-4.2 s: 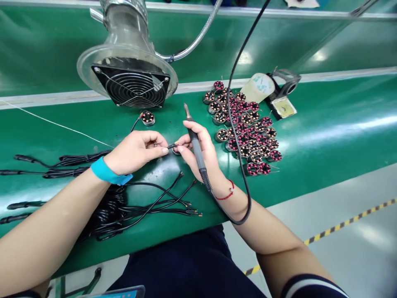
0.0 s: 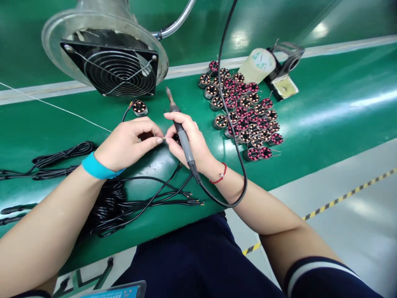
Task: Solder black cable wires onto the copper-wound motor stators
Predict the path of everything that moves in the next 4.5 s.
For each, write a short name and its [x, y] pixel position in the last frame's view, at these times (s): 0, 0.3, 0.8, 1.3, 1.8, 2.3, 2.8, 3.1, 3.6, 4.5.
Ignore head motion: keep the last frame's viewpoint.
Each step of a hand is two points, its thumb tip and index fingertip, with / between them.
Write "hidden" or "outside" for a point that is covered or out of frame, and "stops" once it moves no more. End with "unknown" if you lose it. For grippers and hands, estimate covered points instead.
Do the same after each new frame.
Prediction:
grey soldering iron: [184, 141] [194, 135] [179, 145] [227, 179] [231, 180] [233, 180] [199, 150] [182, 144] [180, 145] [189, 144]
copper-wound stator: [176, 138] [174, 138] [170, 140] stops
bundled black cable: [64, 155] [64, 155] [71, 155] [76, 154] [80, 154] [82, 155] [77, 156] stops
thin silver solder wire: [59, 108] [57, 108] [70, 121] [79, 125] [89, 127] [92, 129] [85, 126] [80, 123] [76, 124] [80, 115]
right hand: [169, 139]/[164, 117] [181, 140]/[177, 111] [170, 142]/[164, 120] [198, 163]/[202, 157] [196, 162]/[200, 160] [198, 161]/[201, 156] [183, 139]/[173, 122] [177, 139]/[165, 119] [176, 141]/[165, 122] [171, 143]/[171, 116]

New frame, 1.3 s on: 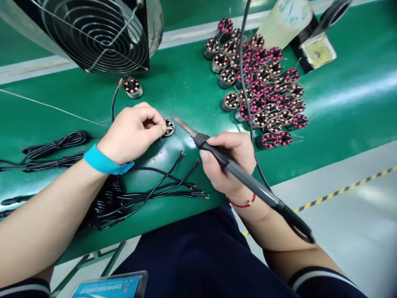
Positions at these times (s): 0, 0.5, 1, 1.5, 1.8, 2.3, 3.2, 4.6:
grey soldering iron: [239, 172] [245, 174] [247, 173] [204, 137] [184, 130] [182, 131] [192, 129] [266, 109]
bundled black cable: [56, 145] [61, 145] [63, 146] [57, 147] [56, 145] [54, 147] [52, 147] [66, 145]
thin silver solder wire: [53, 108] [67, 111] [71, 113] [61, 110] [55, 106] [49, 107] [48, 94] [69, 102]
left hand: [165, 128]/[164, 133] [165, 127]/[163, 131] [165, 127]/[163, 131] [164, 126]/[164, 130] [163, 125]/[163, 130] [160, 124]/[159, 128] [163, 129]/[163, 130] [160, 120]/[160, 123]
right hand: [202, 152]/[208, 145] [200, 152]/[205, 149] [203, 150]/[207, 144] [184, 123]/[171, 101] [178, 124]/[162, 99] [176, 126]/[162, 103] [170, 129]/[168, 95] [210, 96]/[196, 113]

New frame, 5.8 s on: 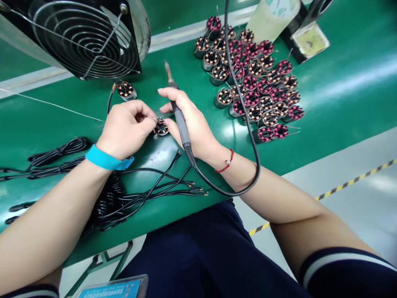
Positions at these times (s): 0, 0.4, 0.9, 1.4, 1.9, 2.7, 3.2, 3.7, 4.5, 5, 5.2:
grey soldering iron: [181, 124] [187, 121] [184, 122] [186, 122] [176, 124] [192, 127] [192, 127] [193, 130] [196, 127] [187, 128] [187, 131]
copper-wound stator: [161, 127] [163, 127] [163, 128] [166, 129] [166, 127] [71, 74] hidden hidden hidden hidden hidden
copper-wound stator: [126, 90] [126, 90] [126, 90] [126, 90] [126, 90] [109, 104] hidden hidden hidden hidden hidden
bundled black cable: [59, 151] [44, 157] hidden [71, 156] hidden [28, 180] [9, 71] [11, 85] hidden hidden hidden
thin silver solder wire: [53, 104] [42, 119] [48, 115] [52, 117] [46, 108] hidden hidden hidden hidden hidden hidden
left hand: [153, 119]/[155, 122] [154, 125]/[152, 125] [155, 120]/[153, 125] [158, 121]/[156, 126] [158, 123]/[156, 129] [69, 86]/[79, 96] outside [25, 83]/[19, 81] outside [157, 136]/[155, 150] [172, 129]/[167, 145]
right hand: [171, 123]/[159, 94] [173, 118]/[164, 92] [173, 121]/[161, 93] [176, 122]/[163, 92] [171, 122]/[156, 98] [180, 123]/[165, 101] [184, 118]/[167, 101] [183, 119]/[166, 104] [184, 113]/[170, 101] [175, 125]/[162, 103] [173, 128]/[156, 108]

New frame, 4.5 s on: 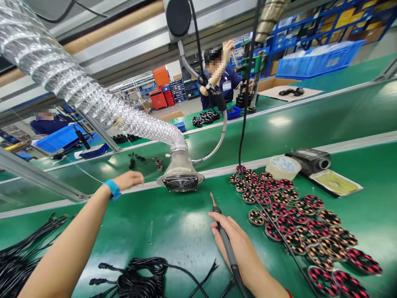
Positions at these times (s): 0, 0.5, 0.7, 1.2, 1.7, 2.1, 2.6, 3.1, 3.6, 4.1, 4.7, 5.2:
grey soldering iron: [227, 244] [220, 243] [219, 246] [222, 256] [224, 256] [230, 246] [230, 247] [233, 248] [232, 251] [231, 248] stops
bundled black cable: hidden hidden hidden [143, 271] [138, 278] [141, 242] [152, 241] [152, 241] [148, 236] [148, 229] [142, 236] [151, 227]
bundled black cable: hidden hidden hidden [143, 284] [140, 287] [141, 248] [145, 253] [145, 253] [144, 249] [148, 244] [143, 243] [143, 243]
left hand: [147, 179]/[141, 185] [197, 241]/[192, 253] [208, 239]/[203, 252] [131, 278]/[142, 258] [125, 296]/[133, 274] [133, 251]/[137, 231] [195, 294]/[188, 281] outside [140, 248]/[137, 239] [141, 232]/[142, 222] [139, 240]/[139, 231] [172, 245]/[174, 238]
right hand: [218, 228]/[209, 218] [211, 236]/[204, 218] [209, 239]/[200, 221] [208, 244]/[200, 228] [208, 242]/[201, 226] [214, 235]/[208, 219] [216, 234]/[209, 218] [219, 235]/[211, 218] [218, 236]/[209, 220] [218, 235]/[209, 219] [220, 234]/[210, 219] [220, 232]/[210, 217]

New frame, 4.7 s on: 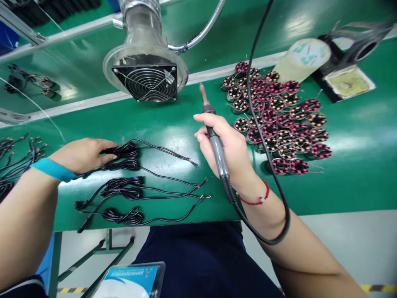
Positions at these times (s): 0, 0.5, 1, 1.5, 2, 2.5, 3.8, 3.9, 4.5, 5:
grey soldering iron: [216, 147] [217, 145] [220, 144] [221, 143] [207, 146] [195, 156] [209, 148] [209, 139] [197, 151] [201, 147]
copper-wound stator: [241, 125] [241, 125] [241, 125] [241, 125] [241, 125] [241, 125] [190, 144] [188, 145] [186, 146] [189, 143]
bundled black cable: [121, 150] [122, 139] [121, 141] stops
thin silver solder wire: [40, 109] [40, 109] [40, 109] [40, 109] [40, 109] [40, 109] [96, 108] [98, 120] [102, 111] [105, 117]
left hand: [115, 153]/[116, 146] [151, 152]/[154, 148] [172, 143]/[172, 144] [182, 145]/[181, 149] [181, 146]/[181, 149] [174, 151]/[176, 120] [180, 142]/[181, 147] [176, 136]/[177, 140] [178, 141]/[178, 146] [171, 130]/[172, 132]
right hand: [204, 136]/[193, 119] [204, 134]/[194, 118] [208, 132]/[198, 115] [207, 130]/[199, 112] [194, 142]/[190, 123] [182, 150]/[175, 131] [202, 142]/[189, 134] [204, 140]/[191, 128] [189, 152]/[179, 136] [187, 150]/[185, 131]

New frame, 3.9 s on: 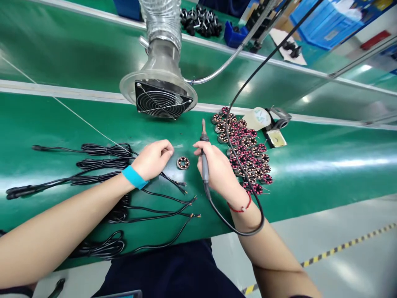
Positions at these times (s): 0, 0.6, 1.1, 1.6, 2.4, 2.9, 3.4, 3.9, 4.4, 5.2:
grey soldering iron: [205, 161] [192, 170] [194, 167] [190, 163] [200, 162] [201, 161] [202, 161] [207, 156] [196, 157] [196, 157]
thin silver solder wire: [81, 118] [91, 109] [92, 116] [80, 101] [82, 93] [82, 89] [90, 109] [90, 109] [90, 109] [95, 115]
left hand: [173, 153]/[173, 157] [174, 158]/[172, 163] [171, 147]/[169, 149] [176, 156]/[174, 158] [175, 158]/[175, 161] [174, 151]/[176, 153] [181, 165]/[181, 158] [177, 161]/[182, 155] [177, 162]/[183, 154] [174, 154]/[171, 159]
right hand: [200, 161]/[191, 150] [183, 170]/[178, 154] [181, 168]/[182, 150] [177, 162]/[181, 145] [189, 160]/[192, 143] [191, 158]/[193, 143] [189, 158]/[190, 143] [195, 153]/[197, 137] [188, 154]/[184, 141] [187, 153]/[186, 139]

